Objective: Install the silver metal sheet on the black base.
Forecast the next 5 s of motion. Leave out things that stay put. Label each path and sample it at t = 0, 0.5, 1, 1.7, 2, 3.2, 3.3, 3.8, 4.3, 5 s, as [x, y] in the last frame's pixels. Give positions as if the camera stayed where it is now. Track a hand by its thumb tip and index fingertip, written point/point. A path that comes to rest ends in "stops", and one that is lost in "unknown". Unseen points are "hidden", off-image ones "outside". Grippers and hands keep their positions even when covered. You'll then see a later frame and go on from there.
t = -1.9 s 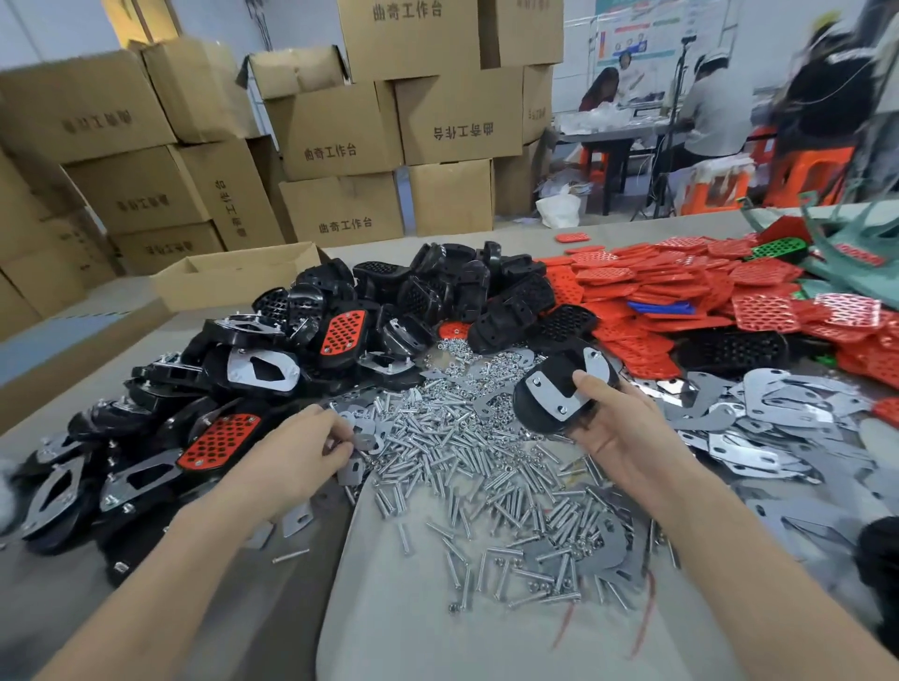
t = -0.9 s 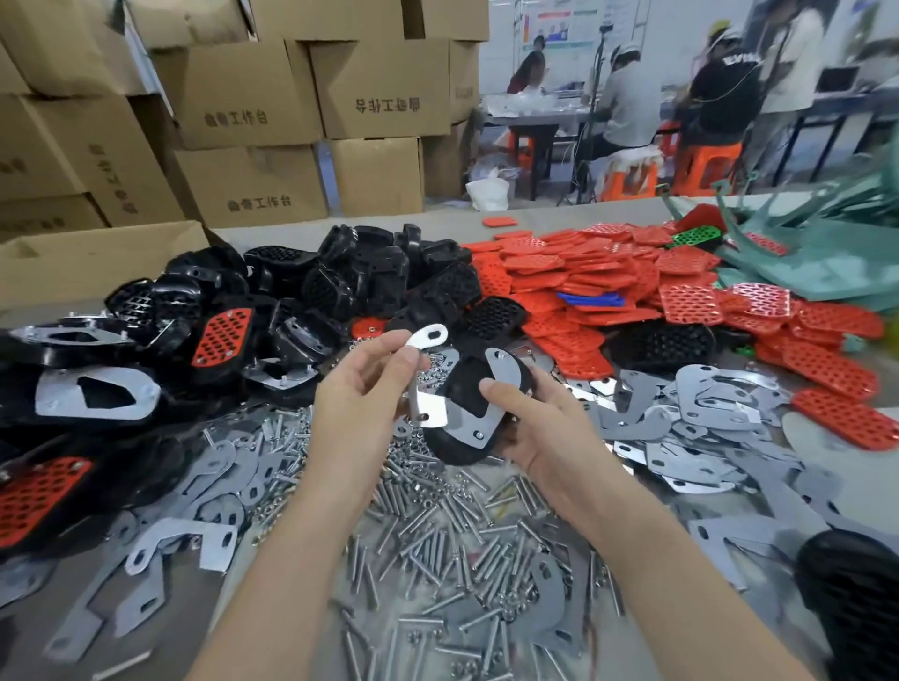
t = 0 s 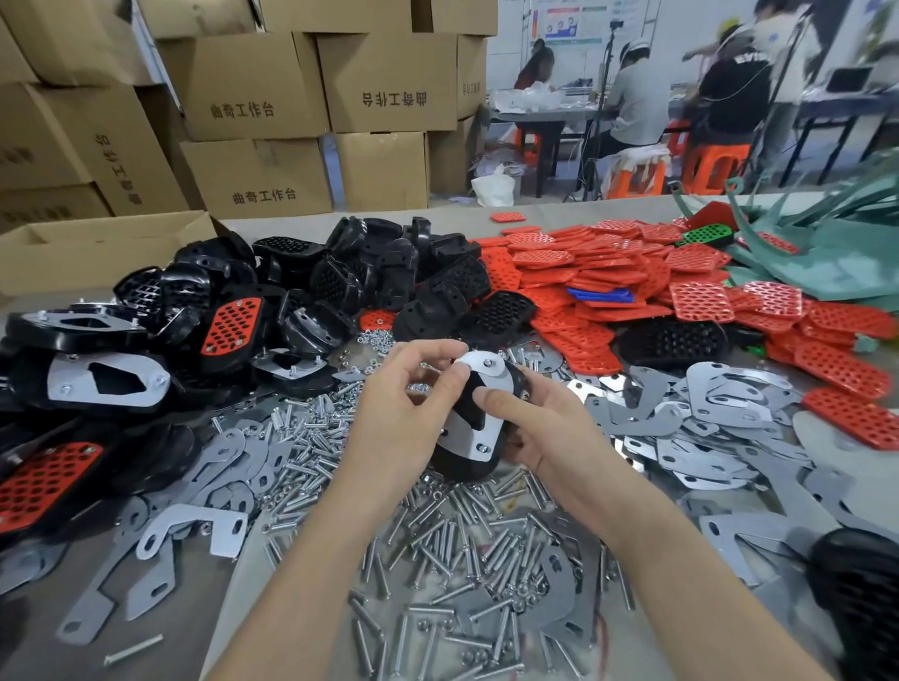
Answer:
black plastic base with attached silver plate: [476, 418] [477, 418] [558, 364] [548, 371] [533, 379] [513, 385] [509, 386] [493, 402] [486, 401] [475, 419]
curved silver metal sheet: [452, 392] [456, 393] [548, 344] [533, 353] [519, 363] [492, 370] [490, 372] [475, 388] [467, 384] [454, 397]
small silver nut: hidden hidden hidden hidden hidden [503, 352] [500, 355] [490, 360] stops
left hand: [462, 363]/[469, 349] [468, 362]/[464, 346] [463, 387]/[471, 391] [488, 419]/[488, 403] [476, 417]/[477, 410] [481, 366]/[502, 347] [480, 367]/[500, 353] [483, 365]/[487, 357] [472, 362]/[484, 354] [476, 356]/[492, 354]
right hand: [474, 395]/[466, 375] [481, 372]/[467, 369] [580, 333]/[554, 331] [560, 340]/[548, 335] [543, 344]/[535, 343] [509, 348]/[504, 334] [500, 354]/[495, 339] [480, 369]/[477, 364] [485, 374]/[464, 365] [481, 373]/[459, 375]

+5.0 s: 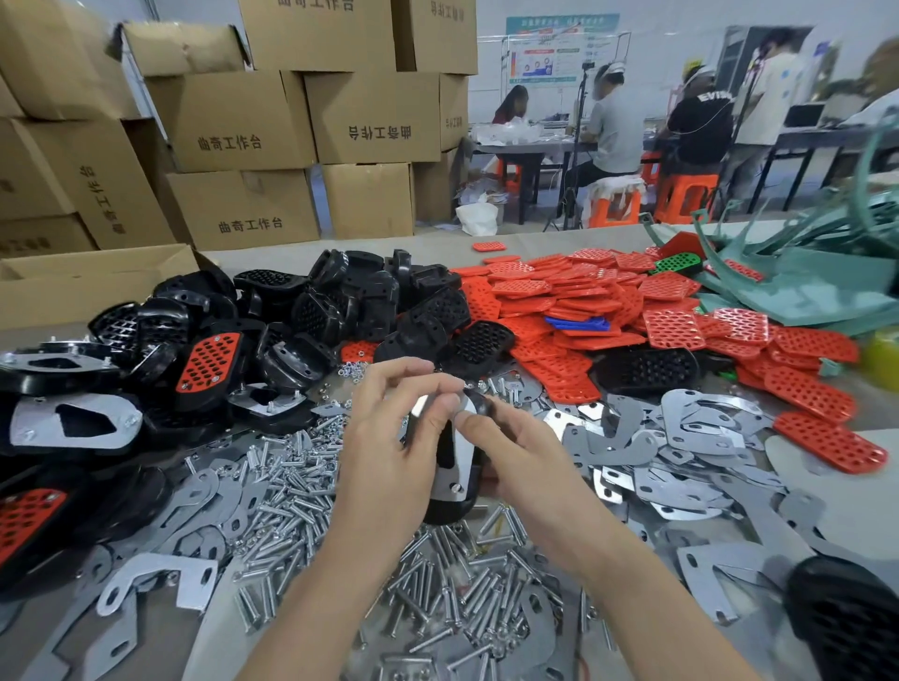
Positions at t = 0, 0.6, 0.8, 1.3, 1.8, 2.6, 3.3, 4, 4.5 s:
left hand: [451, 392]/[466, 390] [454, 400]/[467, 364] [460, 398]/[450, 384] [445, 397]/[457, 369] [441, 393]/[458, 383] [456, 396]/[452, 389] [459, 395]/[458, 383] [460, 392]/[456, 384] [446, 396]/[462, 390]
right hand: [456, 409]/[435, 411] [461, 409]/[441, 421] [459, 411]/[435, 417] [459, 412]/[437, 419] [461, 417]/[444, 430] [459, 412]/[436, 420] stops

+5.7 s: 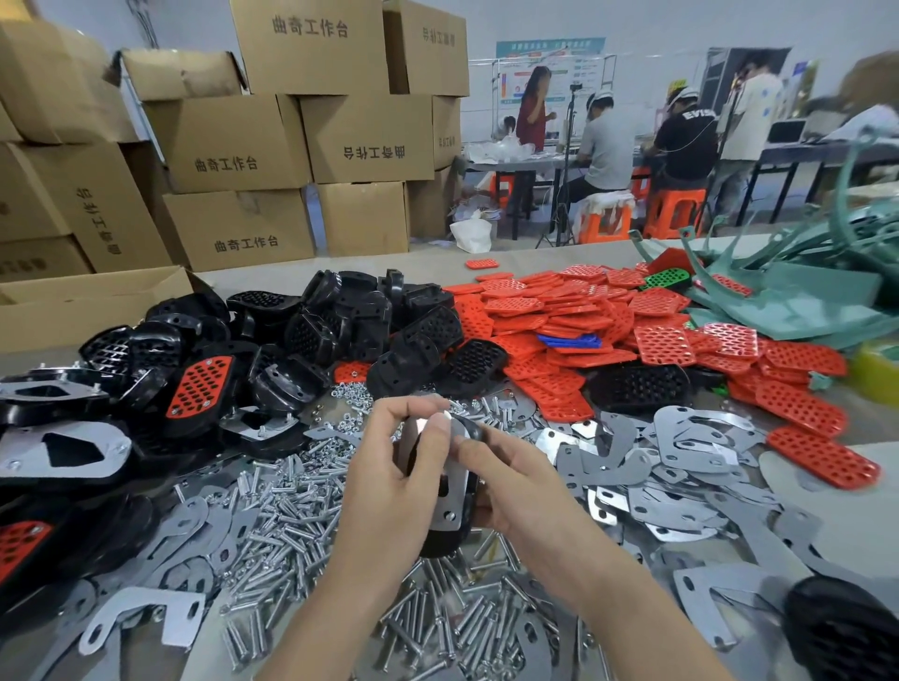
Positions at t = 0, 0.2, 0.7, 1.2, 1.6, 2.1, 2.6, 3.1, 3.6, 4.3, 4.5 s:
black plastic base with attached silver plate: [437, 483] [437, 483] [438, 485] [439, 488] [438, 484] [458, 464] [465, 431] [468, 430] [468, 434] stops
curved silver metal sheet: [417, 455] [417, 455] [419, 457] [423, 461] [420, 457] [435, 441] [440, 420] [445, 418] stops
left hand: [446, 411]/[448, 414] [448, 417]/[448, 419] [442, 421]/[451, 416] [432, 409]/[453, 415] [449, 417]/[447, 415] [435, 414]/[433, 402] [445, 415]/[452, 428] [441, 410]/[449, 423] [448, 413]/[450, 417] [439, 423]/[433, 428] [446, 426]/[439, 427]
right hand: [452, 438]/[428, 446] [449, 438]/[426, 443] [451, 438]/[432, 439] [449, 436]/[431, 441] [451, 433]/[432, 440] [458, 421]/[446, 418] [458, 429]/[461, 393] stops

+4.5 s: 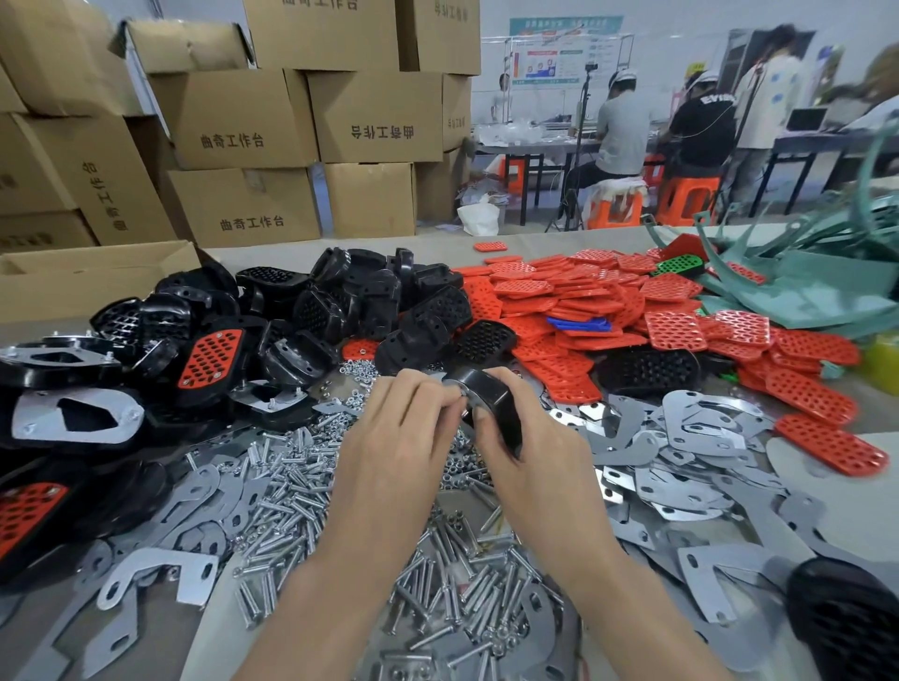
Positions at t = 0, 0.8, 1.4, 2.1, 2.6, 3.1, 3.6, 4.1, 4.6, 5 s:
black plastic base with attached silver plate: [483, 414] [514, 396] [514, 399] [496, 407] [503, 401] [502, 408] [496, 407] stops
curved silver metal sheet: [459, 397] [499, 377] [498, 381] [475, 383] [482, 376] [479, 386] [475, 383] [471, 380] stops
small silver nut: [464, 399] [542, 362] [542, 367] [513, 363] [521, 355] [519, 365] [515, 364] [508, 357] stops
left hand: [457, 401]/[449, 402] [445, 463]/[458, 442] [453, 424]/[448, 436] [465, 413]/[466, 412] [463, 413]/[489, 397] [470, 423]/[477, 414] [454, 403]/[470, 400] stops
right hand: [480, 412]/[476, 374] [519, 399]/[515, 371] [501, 409]/[498, 378] [481, 421]/[481, 380] [493, 419]/[492, 376] [486, 426]/[486, 388] [485, 424]/[488, 384] [482, 423]/[484, 381] stops

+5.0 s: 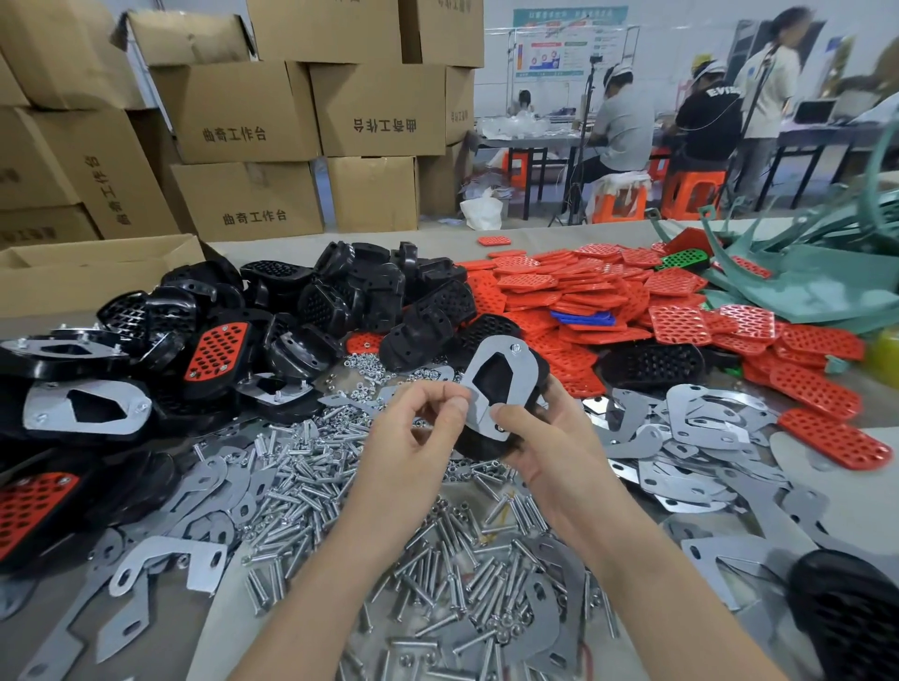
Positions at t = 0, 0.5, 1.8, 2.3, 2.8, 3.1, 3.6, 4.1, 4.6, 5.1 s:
left hand: [461, 399]/[476, 396] [471, 397]/[461, 372] [476, 391]/[490, 391] [479, 391]/[486, 379] [473, 387]/[487, 389] [472, 390]/[487, 379] [471, 388]/[503, 392] [476, 389]/[487, 381] [485, 396]/[482, 391] [473, 409]/[477, 403]
right hand: [488, 417]/[490, 368] [484, 414]/[481, 371] [490, 410]/[486, 373] [491, 410]/[491, 374] [495, 415]/[496, 376] [499, 414]/[496, 373] [499, 417]/[495, 375] [495, 415]/[496, 376] [499, 416]/[501, 369] [502, 412]/[508, 372]

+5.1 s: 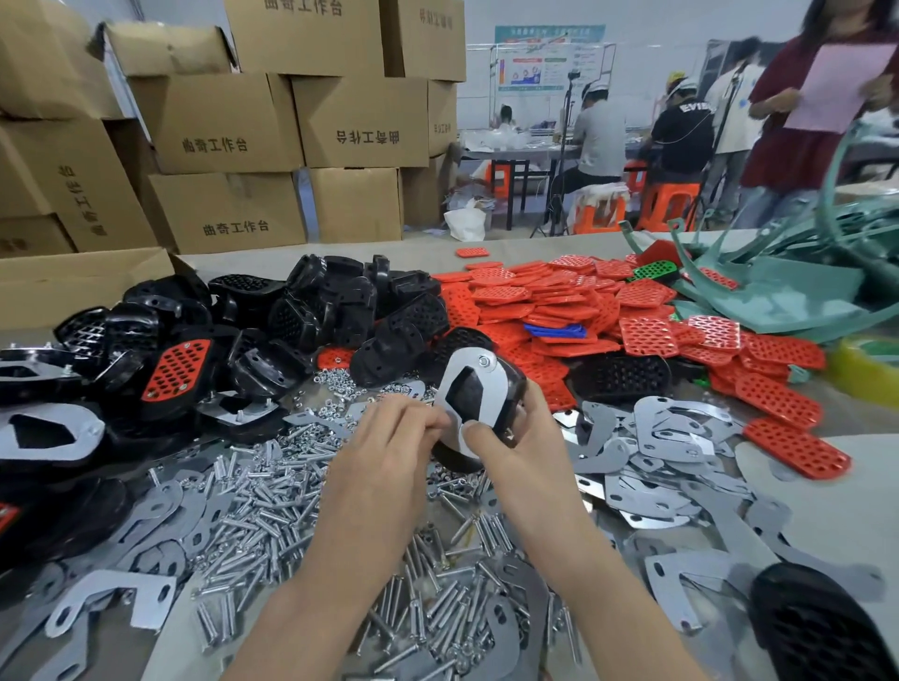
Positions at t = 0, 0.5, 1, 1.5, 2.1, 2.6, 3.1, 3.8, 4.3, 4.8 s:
black plastic base with attached silver plate: [476, 407] [465, 401] [456, 396] [476, 392] [502, 378] [494, 369] [488, 369] [437, 385] [439, 379] [443, 373]
curved silver metal sheet: [449, 382] [434, 381] [428, 383] [444, 375] [492, 358] [484, 348] [479, 350] [416, 368] [418, 361] [417, 354]
small silver nut: [483, 361] [447, 366] [434, 373] [462, 361] [537, 351] [532, 338] [532, 343] [463, 352] [467, 349] [455, 345]
small silver nut: [445, 418] [432, 416] [432, 417] [440, 410] [480, 361] [469, 354] [464, 357] [397, 391] [400, 388] [403, 384]
left hand: [435, 427]/[441, 420] [435, 424]/[437, 432] [435, 413]/[453, 433] [443, 428]/[436, 424] [426, 460]/[432, 439] [389, 477]/[403, 462] [418, 427]/[433, 425] [428, 428]/[432, 421] [428, 425]/[427, 428] [421, 413]/[430, 430]
right hand: [467, 429]/[472, 388] [457, 425]/[464, 361] [455, 426]/[461, 358] [467, 423]/[476, 355] [503, 391]/[497, 363] [495, 390]/[500, 355] [481, 400]/[496, 356] [417, 435]/[438, 384] [423, 431]/[454, 363] [425, 422]/[445, 367]

